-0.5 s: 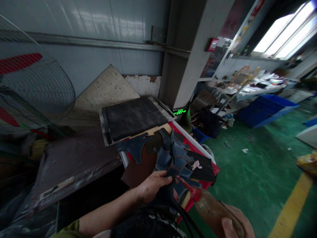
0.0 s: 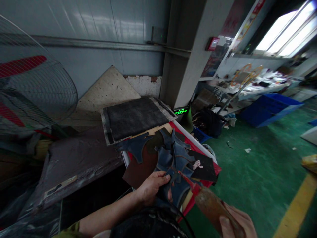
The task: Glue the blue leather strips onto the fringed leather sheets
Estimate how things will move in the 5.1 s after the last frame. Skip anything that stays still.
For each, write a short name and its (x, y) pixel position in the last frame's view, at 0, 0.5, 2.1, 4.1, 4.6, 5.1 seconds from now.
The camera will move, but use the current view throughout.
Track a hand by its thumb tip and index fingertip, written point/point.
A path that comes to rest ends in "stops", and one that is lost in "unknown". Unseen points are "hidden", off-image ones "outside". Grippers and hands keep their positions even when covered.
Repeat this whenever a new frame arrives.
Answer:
glue squeeze bottle with red nozzle: hidden (205, 205) (207, 210) hidden (144, 176) (143, 166)
blue Y-shaped leather piece: (177, 188) (178, 188) (181, 185) (162, 183) (153, 153) (139, 154)
left hand: (172, 175)/(172, 183) (172, 177)/(172, 186) (163, 179)/(171, 175) (144, 163)/(148, 161) (149, 147)/(151, 144) (126, 160)/(133, 165)

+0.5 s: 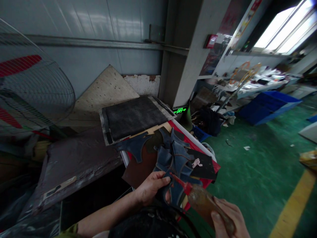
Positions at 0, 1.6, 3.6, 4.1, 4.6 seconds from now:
glue squeeze bottle with red nozzle: (204, 204) (206, 209) hidden (143, 176) (142, 166)
blue Y-shaped leather piece: (176, 188) (180, 185) (161, 183) (152, 153) (138, 154)
left hand: (171, 177)/(171, 185) (161, 178)/(169, 175) (143, 163)/(147, 161) (148, 146)/(150, 144) (125, 160)/(132, 165)

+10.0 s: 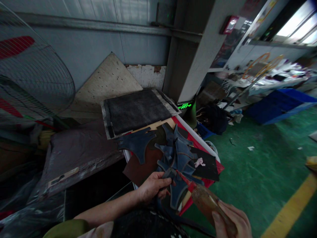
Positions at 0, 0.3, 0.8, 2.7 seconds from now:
glue squeeze bottle with red nozzle: (207, 204) (202, 204) (219, 208) (201, 213)
blue Y-shaped leather piece: (177, 188) (177, 190) (180, 188) (183, 184)
left hand: (173, 177)/(173, 185) (175, 180)/(176, 187) (168, 182)/(175, 180) (170, 147)/(169, 146)
right hand: (214, 213)/(219, 207) (209, 212)/(212, 205) (232, 208)/(228, 201) (196, 221)/(200, 203)

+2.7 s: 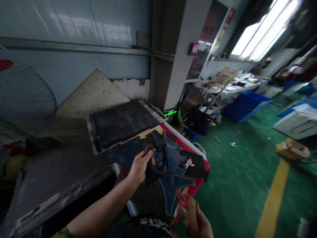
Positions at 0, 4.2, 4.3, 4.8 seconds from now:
glue squeeze bottle with red nozzle: (189, 209) (197, 195) (195, 195) (192, 200)
left hand: (153, 150)/(154, 150) (153, 179)/(159, 174) (151, 180)/(158, 173) (150, 182)/(159, 176)
right hand: (185, 218)/(188, 200) (203, 194)/(203, 189) (203, 194)/(202, 189) (200, 195)/(199, 192)

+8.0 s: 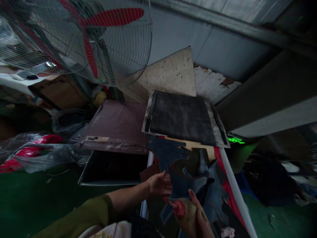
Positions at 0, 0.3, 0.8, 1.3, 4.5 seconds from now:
glue squeeze bottle with red nozzle: (187, 216) (181, 188) (174, 172) (173, 169) hidden
blue Y-shaped leather piece: (181, 185) (171, 171) (166, 157) (166, 157) (196, 199)
left hand: (166, 171)/(169, 178) (162, 165)/(160, 165) (161, 162)/(159, 157) (160, 159)/(155, 156) outside
right hand: (198, 207)/(191, 191) (188, 182)/(186, 176) (179, 167)/(179, 165) (178, 164)/(178, 163) unknown

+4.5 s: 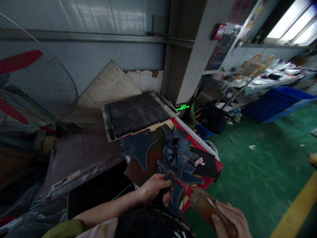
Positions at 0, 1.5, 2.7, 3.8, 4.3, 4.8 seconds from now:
glue squeeze bottle with red nozzle: hidden (204, 205) (204, 207) (193, 205) (201, 209) (208, 214)
blue Y-shaped leather piece: (178, 188) (175, 185) (180, 180) (178, 180) (178, 180) (181, 183)
left hand: (173, 180)/(172, 190) (169, 178)/(168, 188) (161, 182)/(170, 176) (158, 181)/(167, 174) (157, 180)/(166, 173) (167, 144)/(167, 145)

